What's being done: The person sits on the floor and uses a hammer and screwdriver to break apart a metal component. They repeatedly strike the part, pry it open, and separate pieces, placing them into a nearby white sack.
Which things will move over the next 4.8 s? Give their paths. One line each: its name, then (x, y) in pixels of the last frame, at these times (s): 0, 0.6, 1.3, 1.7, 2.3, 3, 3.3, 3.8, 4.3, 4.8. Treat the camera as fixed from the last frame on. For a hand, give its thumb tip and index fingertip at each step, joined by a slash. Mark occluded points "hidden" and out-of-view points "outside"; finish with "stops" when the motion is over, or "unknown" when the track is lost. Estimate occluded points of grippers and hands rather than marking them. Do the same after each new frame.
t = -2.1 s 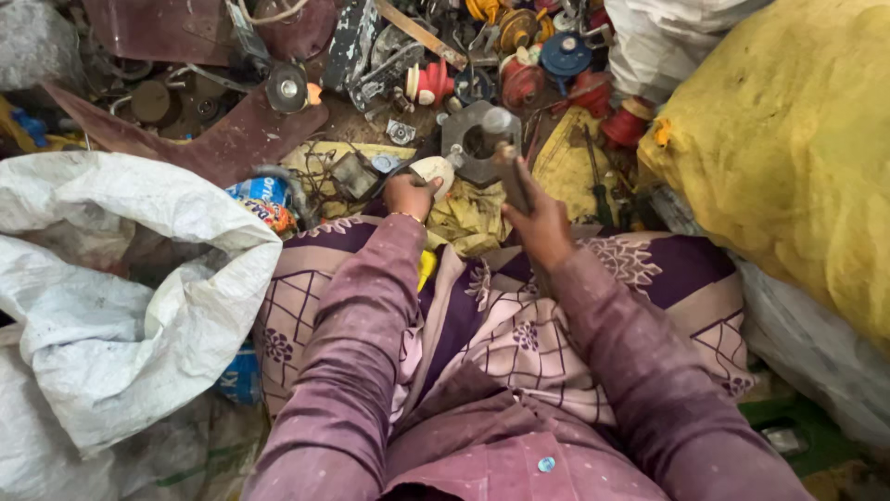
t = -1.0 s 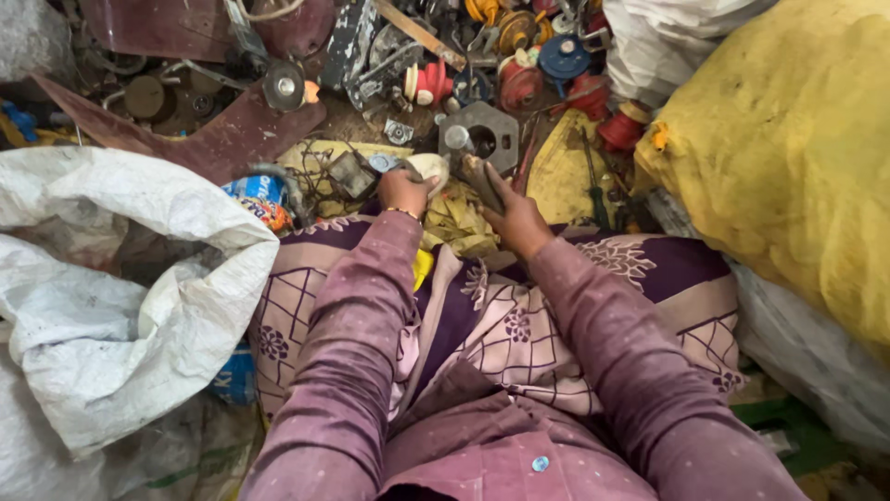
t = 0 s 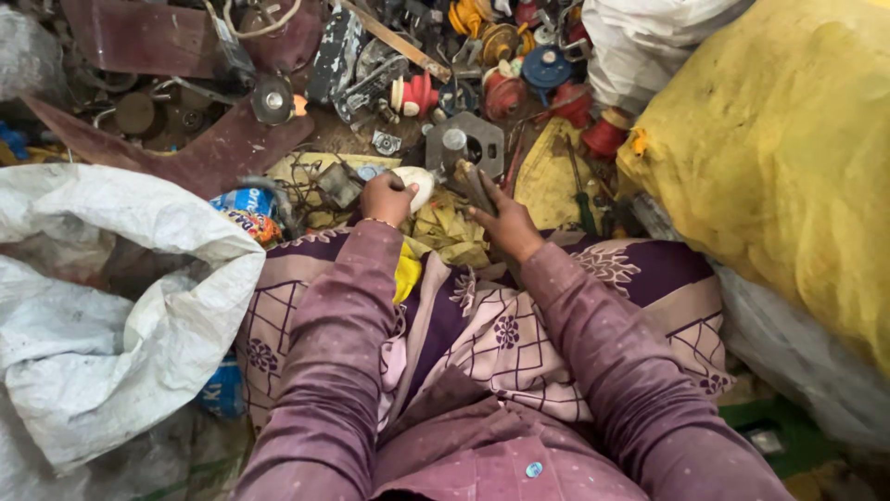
hammer with wooden handle: (473, 180) (478, 173) (487, 166) (466, 169) (475, 162) (462, 175) (505, 153) (462, 176) (484, 172) (484, 178)
white plastic bulb housing: (413, 185) (405, 186) (419, 176) (419, 173) (419, 173) (419, 172) (414, 172) (416, 178) (429, 168) (426, 166)
left hand: (420, 185)/(403, 187) (415, 203)/(404, 193) (428, 190)/(414, 191) (426, 191)/(411, 192) (426, 188)/(412, 187) (429, 190)/(415, 191) (421, 186)/(389, 178) (403, 184)/(399, 156) (424, 163)/(404, 155) (440, 192)/(401, 149)
right hand: (468, 205)/(480, 160) (479, 209)/(492, 169) (485, 199)/(499, 161) (469, 207)/(481, 162) (470, 192)/(488, 148) (469, 201)/(483, 166) (500, 179)/(517, 143) (463, 198)/(474, 170) (485, 196)/(496, 179) (475, 211)/(502, 178)

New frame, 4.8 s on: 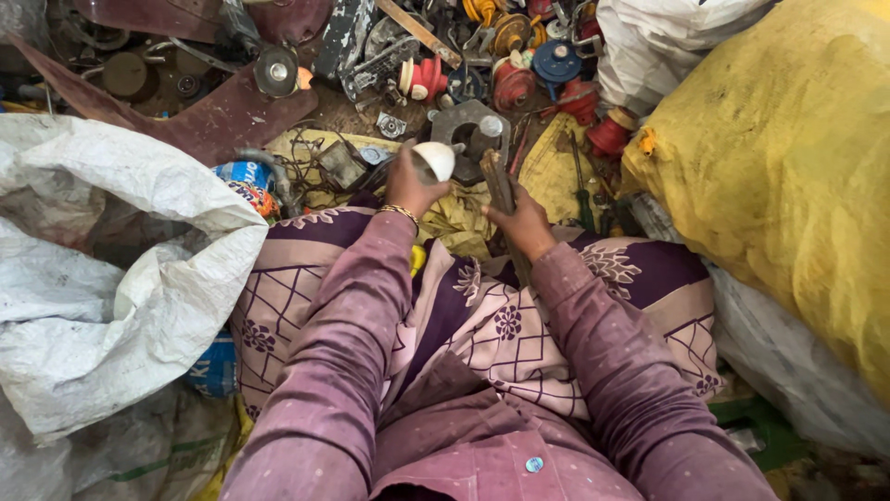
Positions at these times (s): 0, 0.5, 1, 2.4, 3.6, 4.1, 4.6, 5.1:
hammer with wooden handle: (495, 177) (504, 153) (526, 148) (527, 152) (525, 192) stops
white plastic bulb housing: (434, 160) (435, 170) (434, 173) (430, 187) (477, 202) (463, 221) (468, 204) (445, 202)
left hand: (447, 187)/(410, 141) (446, 193)/(410, 152) (445, 198)/(415, 156) (441, 201)/(406, 170) (498, 210)/(473, 179) (471, 197)/(442, 186) (470, 180)/(445, 187) (458, 169)/(458, 177)
right hand: (483, 210)/(511, 179) (495, 190)/(521, 141) (518, 183)/(551, 138) (515, 195)/(547, 151) (480, 236)/(496, 193) (492, 228)/(499, 221) (499, 216)/(504, 204) (482, 224)/(487, 212)

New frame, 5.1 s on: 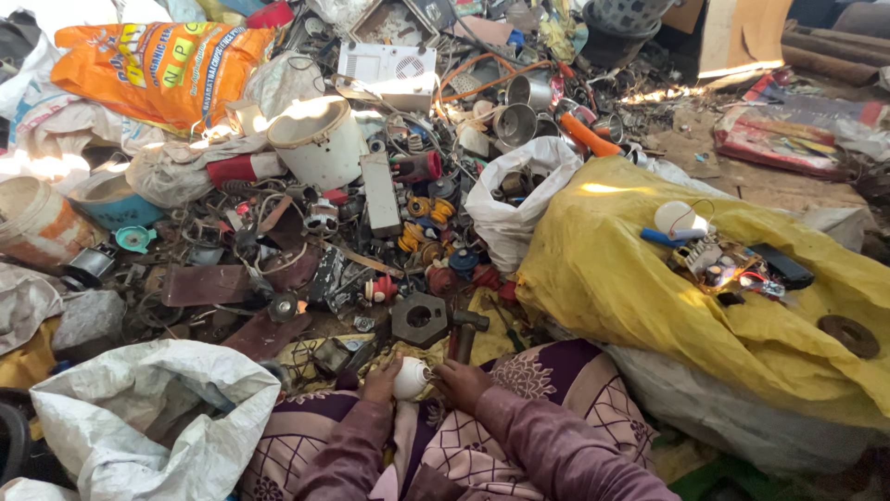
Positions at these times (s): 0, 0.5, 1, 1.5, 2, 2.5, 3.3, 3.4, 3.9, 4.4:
white plastic bulb housing: (409, 377) (395, 387) (397, 398) (407, 366) (391, 336) (77, 454) (173, 444) stops
crushed metal bulb cap: hidden hidden (469, 379) (455, 356) (460, 359) (462, 356) (441, 353) (441, 352) (439, 354) (434, 361)
small round bulb contact: hidden hidden (478, 392) (464, 373) (469, 376) (470, 373) (451, 373) (453, 370) (428, 357) hidden
left hand: (403, 342)/(409, 351) (370, 354)/(369, 379) (362, 367)/(376, 385) (376, 334)/(389, 345) (376, 337)/(368, 331) (118, 431)/(98, 441) (454, 381)/(448, 366) (451, 379)/(448, 369) (420, 361)/(422, 352) (383, 354)/(384, 350)
right hand: (434, 379)/(436, 370) (418, 418)/(427, 424) (483, 367)/(461, 378) (472, 341)/(446, 354) (476, 340)/(456, 348) (477, 337)/(452, 352) (479, 331)/(439, 347) (478, 331)/(437, 347) (476, 334)/(436, 352) (465, 340)/(431, 356)

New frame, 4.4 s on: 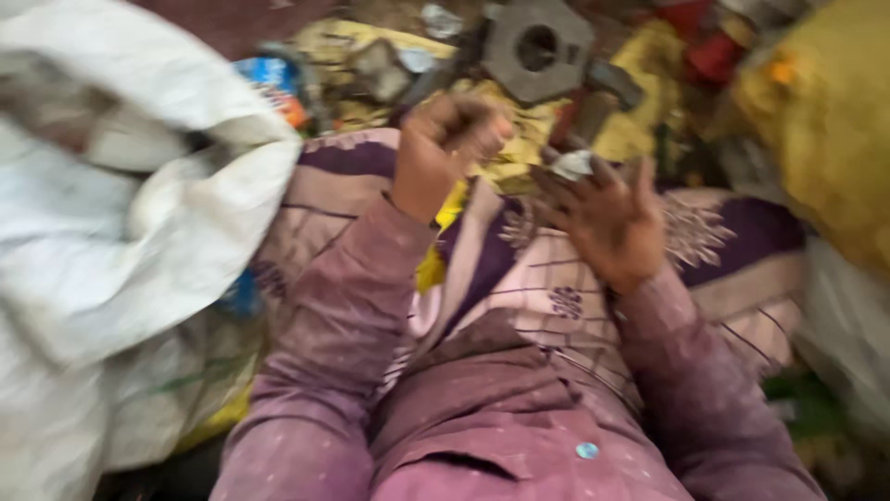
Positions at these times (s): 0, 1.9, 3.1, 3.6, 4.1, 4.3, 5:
hammer with wooden handle: (592, 117) (592, 117) (592, 117) (592, 117) (592, 117) (592, 117) (590, 147)
blocky grey metal motor core: (378, 70) hidden hidden hidden (394, 17) outside (549, 55)
left hand: (499, 129)/(501, 117) outside (405, 107)/(387, 68) (393, 84)/(385, 84) (433, 42)/outside (477, 15)/outside (546, 100)/(533, 20)
right hand: (653, 158)/(569, 151) (591, 173)/(577, 174) (622, 104)/(613, 105) (623, 115)/(622, 111) (605, 125)/(609, 128) (605, 127)/(610, 127) (598, 133)/(602, 132)

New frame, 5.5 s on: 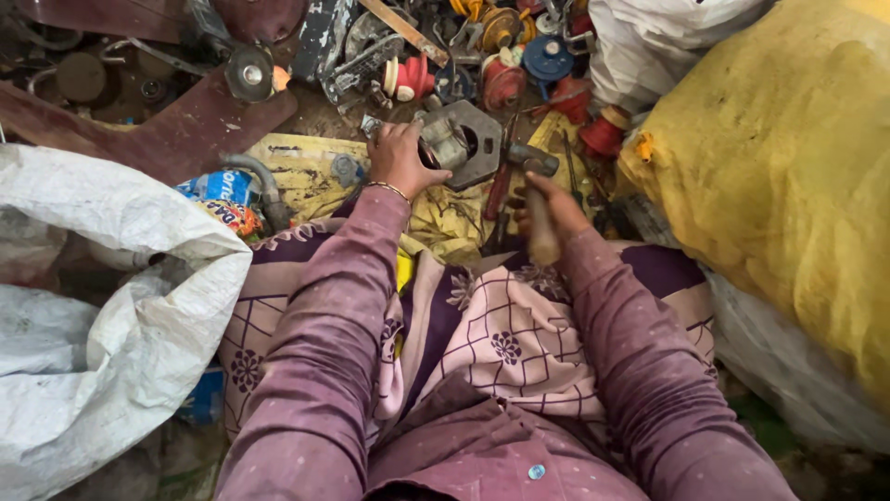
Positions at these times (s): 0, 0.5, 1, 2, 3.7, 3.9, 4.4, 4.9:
hammer with wooden handle: (537, 202) (569, 152) (481, 158) (607, 121) (489, 143) (495, 165) (538, 217) (536, 219)
blocky grey metal motor core: (442, 141) (434, 148) (437, 145) (432, 148) (428, 149) (422, 150) (420, 148) (407, 131)
left hand: (446, 177)/(420, 124) (442, 177)/(414, 128) (445, 180)/(415, 128) (438, 183)/(411, 129) (435, 187)/(413, 135) (427, 184)/(407, 127) (432, 179)/(408, 133) (419, 143)/(393, 118)
right hand: (530, 181)/(523, 193) (544, 186)/(574, 146) (474, 194)/(485, 167) (578, 153)/(564, 147) (490, 172)/(493, 174) (487, 176)/(489, 206) (526, 196)/(527, 208) (524, 193)/(526, 207)

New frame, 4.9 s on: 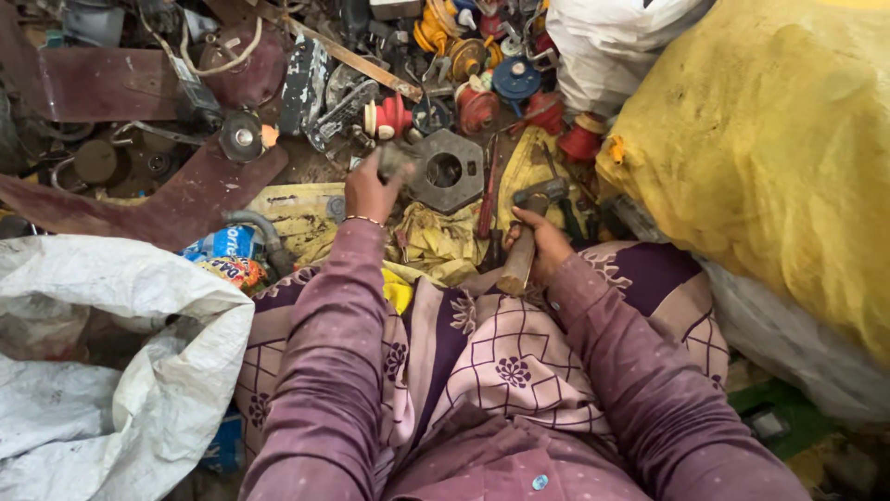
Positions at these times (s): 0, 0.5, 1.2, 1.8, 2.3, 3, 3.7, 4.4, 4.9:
hammer with wooden handle: (527, 232) (529, 237) (579, 160) (545, 151) (484, 181) (465, 191) (482, 170) (522, 154) (634, 106)
blocky grey metal motor core: (395, 163) (427, 174) (436, 179) (430, 179) (426, 183) (426, 186) (431, 181) (427, 182) (419, 186)
left hand: (408, 173)/(381, 153) (433, 206)/(408, 155) (447, 210)/(416, 163) (436, 217)/(410, 167) (438, 214)/(409, 166) (439, 216)/(409, 170) (440, 214)/(412, 164) (433, 216)/(405, 169) (431, 216)/(409, 167)
right hand: (514, 208)/(518, 221) (516, 212)/(519, 225) (570, 194)/(549, 198) (534, 185)/(533, 202) (484, 198)/(487, 215) (475, 202)/(490, 215) (498, 188)/(499, 203) (526, 172)/(523, 190) (616, 148)/(587, 169)

